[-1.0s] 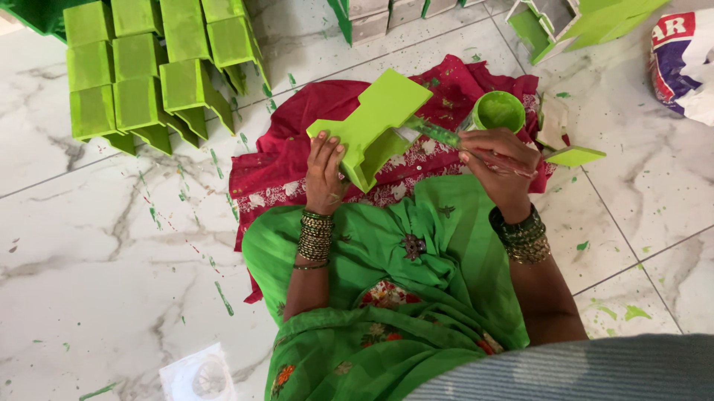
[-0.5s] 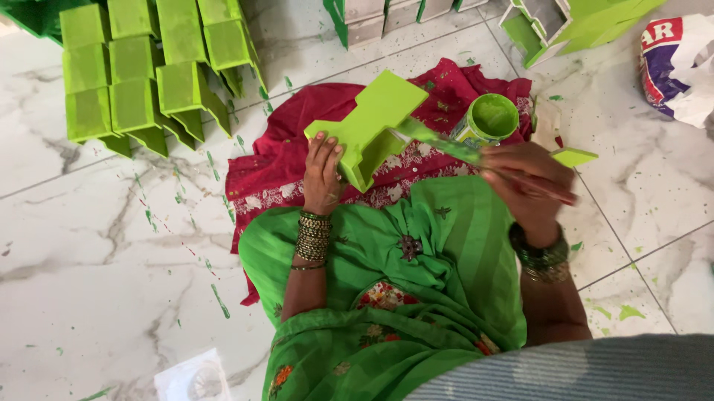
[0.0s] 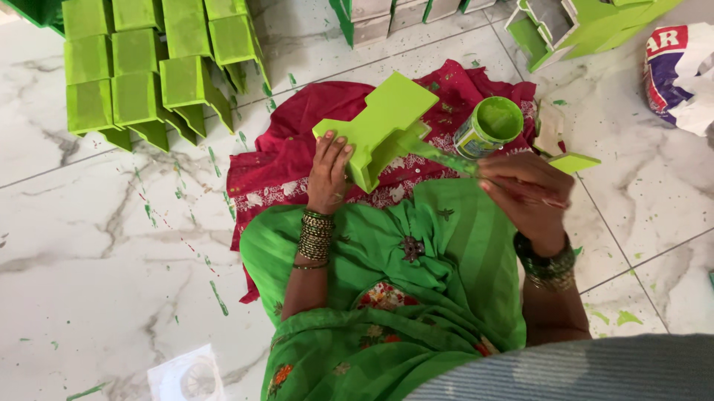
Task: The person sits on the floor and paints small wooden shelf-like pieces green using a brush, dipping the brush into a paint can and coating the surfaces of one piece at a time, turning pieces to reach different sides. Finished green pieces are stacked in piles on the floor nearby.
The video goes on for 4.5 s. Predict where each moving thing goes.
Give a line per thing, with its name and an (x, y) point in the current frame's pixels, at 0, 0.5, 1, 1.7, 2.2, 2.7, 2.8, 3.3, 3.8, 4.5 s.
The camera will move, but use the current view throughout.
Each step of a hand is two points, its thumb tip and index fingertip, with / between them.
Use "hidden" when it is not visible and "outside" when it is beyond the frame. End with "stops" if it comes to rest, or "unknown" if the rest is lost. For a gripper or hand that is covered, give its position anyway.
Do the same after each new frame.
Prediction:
lime green wooden shelf piece: (377, 129) (373, 129) (370, 128) (364, 124) (366, 125) (372, 127) (372, 127) (365, 124) (364, 123) (316, 127)
paintbrush with red handle: (485, 173) (467, 157) (491, 175) (549, 160) (509, 143) (491, 122) (494, 124) (525, 134) (532, 135) (600, 139)
left hand: (344, 165)/(348, 146) (342, 164)/(344, 146) (342, 166)/(343, 145) (341, 163)/(334, 144) (344, 165)/(337, 149) (343, 166)/(344, 149) (343, 167)/(344, 150) (345, 168)/(338, 148) (343, 167)/(335, 148) (326, 163)/(290, 143)
right hand: (482, 181)/(489, 169) (459, 165)/(465, 153) (485, 182)/(495, 172) (558, 159)/(575, 156) (505, 141)/(533, 134) (478, 120)/(496, 114) (486, 124)/(505, 117) (517, 134)/(538, 130) (529, 136)/(552, 128) (642, 167)/(651, 157)

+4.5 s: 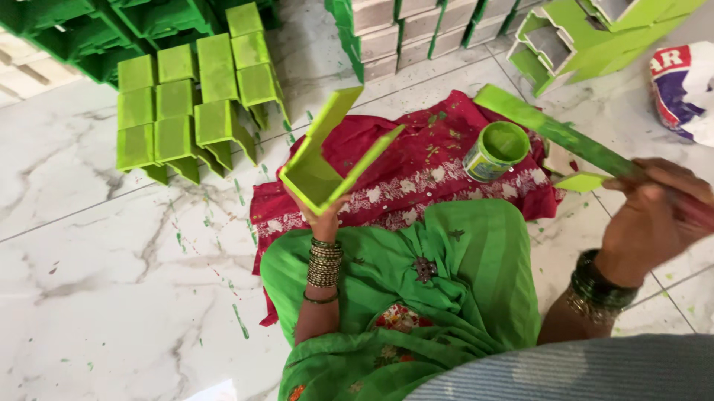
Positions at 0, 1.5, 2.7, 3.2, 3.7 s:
lime green wooden shelf piece: (332, 158) (321, 199) (319, 196) (318, 198) (326, 202)
paintbrush with red handle: (602, 158) (479, 212) (532, 197) (503, 188) (426, 203)
left hand: (343, 191)/(308, 174) (289, 182)/(291, 158) (281, 180)/(292, 156) (283, 180)/(295, 158) (297, 176)/(308, 155)
right hand: (647, 183)/(656, 173) (514, 220)/(528, 207) (587, 212)/(593, 197) (556, 196)/(553, 188) (462, 181)/(457, 186)

